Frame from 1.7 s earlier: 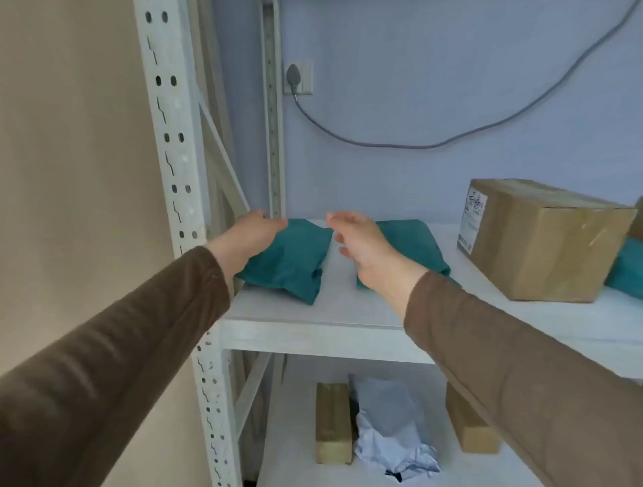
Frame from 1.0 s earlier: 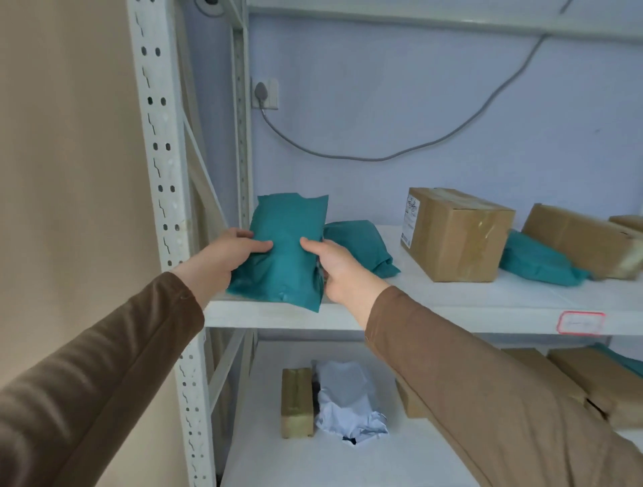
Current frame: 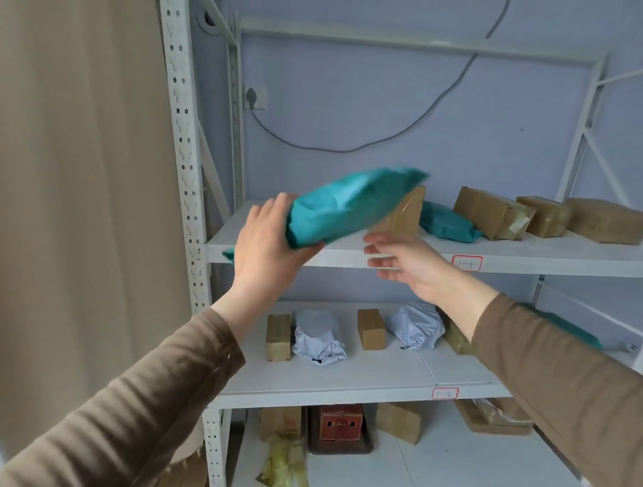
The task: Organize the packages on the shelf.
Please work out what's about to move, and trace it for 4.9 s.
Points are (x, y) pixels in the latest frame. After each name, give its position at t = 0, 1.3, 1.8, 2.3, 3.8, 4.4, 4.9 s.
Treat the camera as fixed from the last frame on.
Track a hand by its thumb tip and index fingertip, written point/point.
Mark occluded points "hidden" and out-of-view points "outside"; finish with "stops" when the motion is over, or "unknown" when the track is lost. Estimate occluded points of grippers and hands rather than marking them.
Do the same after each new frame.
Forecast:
teal mailer bag: (342, 208) (292, 225) (257, 209) (260, 215) stops
teal mailer bag: (320, 213) (320, 213) (320, 213) (320, 213) (375, 264) (398, 288) (399, 248)
left hand: (321, 243)/(300, 210) (288, 229)/(259, 221) (250, 213)/(246, 207) (273, 186)/(263, 173) (366, 267)/(368, 262) (381, 300)/(398, 266) (389, 278)/(370, 258)
right hand: (374, 246)/(364, 242) (305, 230)/(307, 225) (271, 223)/(271, 210) (306, 194)/(303, 186) (427, 254)/(417, 237) (439, 292)/(417, 287) (415, 274)/(414, 259)

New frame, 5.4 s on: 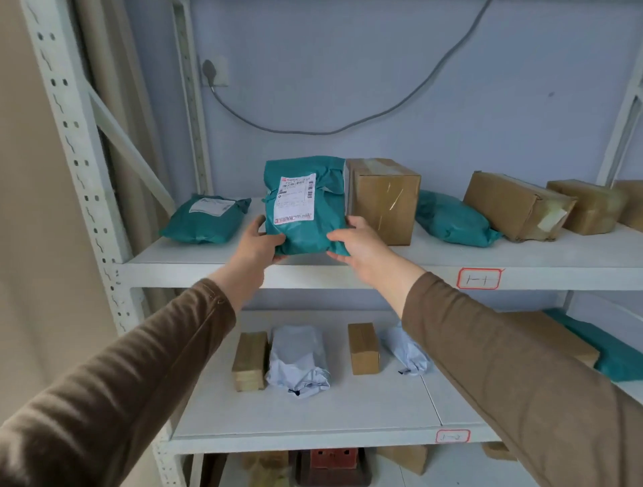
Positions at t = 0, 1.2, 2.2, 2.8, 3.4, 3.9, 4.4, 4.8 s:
teal mailer bag: (305, 205) (283, 220) stops
large cardboard box: (383, 199) (381, 201) (562, 290) (511, 334) (490, 293) (423, 219) (380, 202) (375, 209)
left hand: (283, 239)/(265, 217) (373, 171)/(372, 182) (603, 384)/(584, 302) (474, 354)/(453, 302) (480, 348)/(451, 305) (424, 230)/(410, 212) (375, 180)/(365, 188) (371, 182)/(355, 189)
right hand: (327, 237)/(335, 222) (407, 167)/(403, 182) outside/(599, 326) outside (612, 320)/(589, 317) (508, 212)/(478, 239) (441, 172)/(416, 193) (422, 188)/(415, 200)

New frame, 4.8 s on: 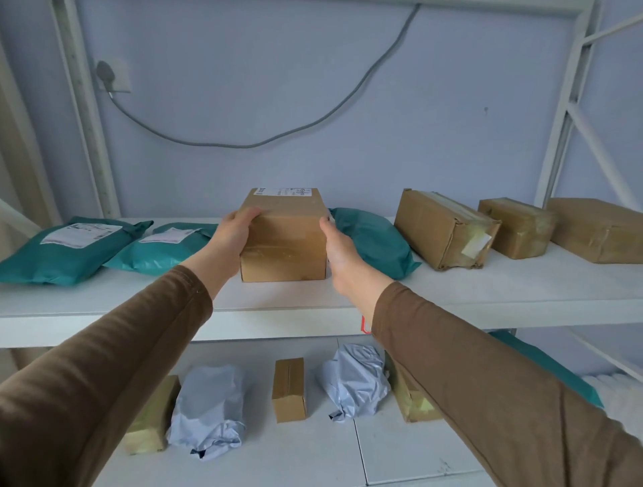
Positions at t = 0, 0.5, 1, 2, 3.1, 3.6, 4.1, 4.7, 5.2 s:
long teal mailer bag: (374, 242) (374, 242) (379, 243) (583, 367) outside (602, 454) (445, 275) (362, 249) (355, 243)
left hand: (260, 206)/(249, 214) (387, 201)/(372, 174) (372, 235)/(365, 244) (555, 380)/(570, 365) outside (549, 451)/(514, 401) (472, 289)/(445, 271) (375, 238)/(352, 237) (453, 181)/(421, 186)
right hand: (318, 214)/(322, 225) (411, 222)/(411, 212) (397, 238)/(395, 240) outside outside/(639, 408) outside (513, 275)/(491, 275) (410, 253)/(400, 240) (486, 182)/(488, 174)

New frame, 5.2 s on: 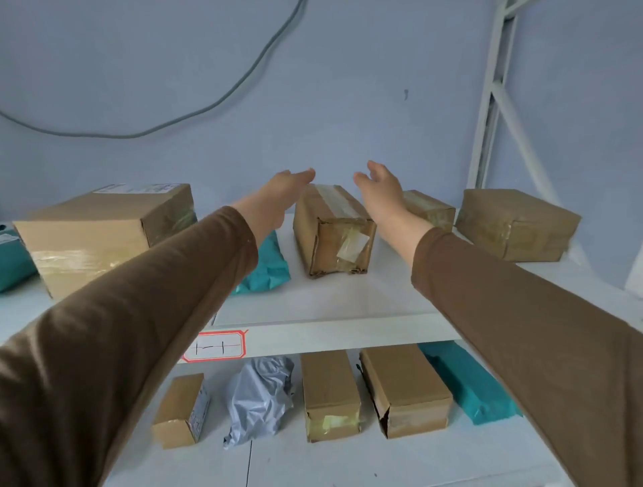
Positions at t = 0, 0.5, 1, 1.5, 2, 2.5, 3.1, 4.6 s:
worn taped cardboard box: (334, 229) (348, 227) (594, 246) outside outside outside outside (353, 244)
left hand: (315, 172)/(293, 178) (349, 205)/(350, 214) (604, 281)/(497, 198) outside outside outside outside/(489, 464) (390, 166)/(373, 139)
right hand: (357, 172)/(369, 163) (363, 205)/(357, 217) outside/(627, 239) unknown

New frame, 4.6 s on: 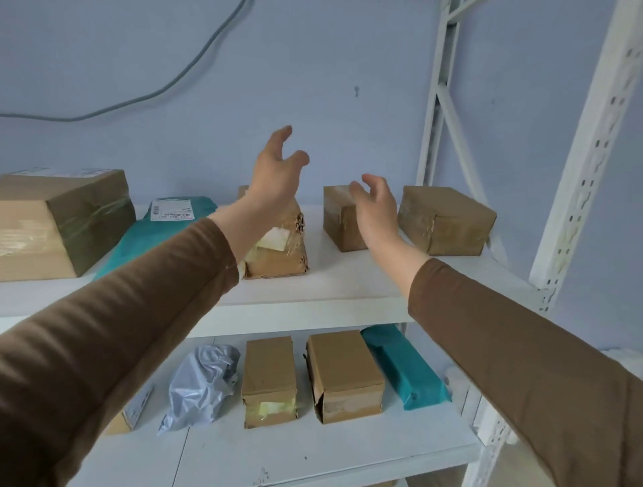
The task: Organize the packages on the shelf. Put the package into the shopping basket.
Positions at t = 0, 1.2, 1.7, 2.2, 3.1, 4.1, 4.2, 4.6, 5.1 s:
small labeled cardboard box: (343, 217) (391, 213) (430, 284) (484, 295) (565, 348) outside outside outside outside
left hand: (299, 157)/(288, 130) (359, 224)/(384, 229) (458, 308)/(389, 274) (505, 372)/(455, 290) (558, 360)/(526, 332) outside outside outside outside
right hand: (353, 182)/(362, 175) (396, 248)/(423, 205) (431, 369)/(484, 285) (501, 351)/(524, 291) (602, 379)/(593, 346) outside outside outside outside

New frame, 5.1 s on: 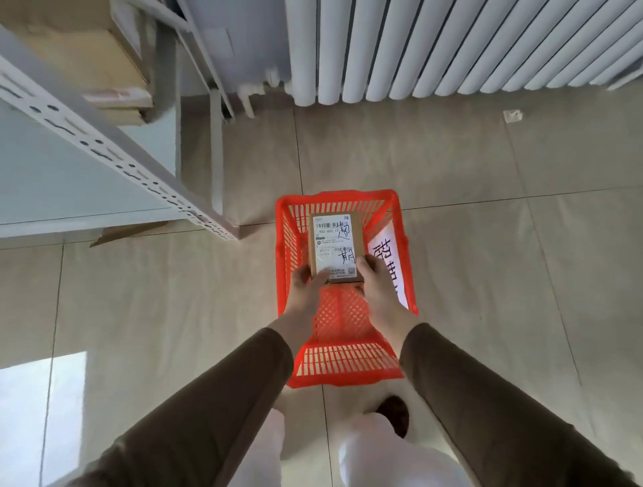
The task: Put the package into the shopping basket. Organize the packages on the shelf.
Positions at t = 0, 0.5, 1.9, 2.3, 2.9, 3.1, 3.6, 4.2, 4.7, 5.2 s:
small labeled cardboard box: (336, 247) (320, 249) (298, 267) (298, 267) hidden hidden hidden hidden hidden hidden
left hand: (329, 271)/(314, 263) (315, 266)/(310, 263) unknown
right hand: (356, 257)/(351, 256) (334, 260)/(335, 257) unknown

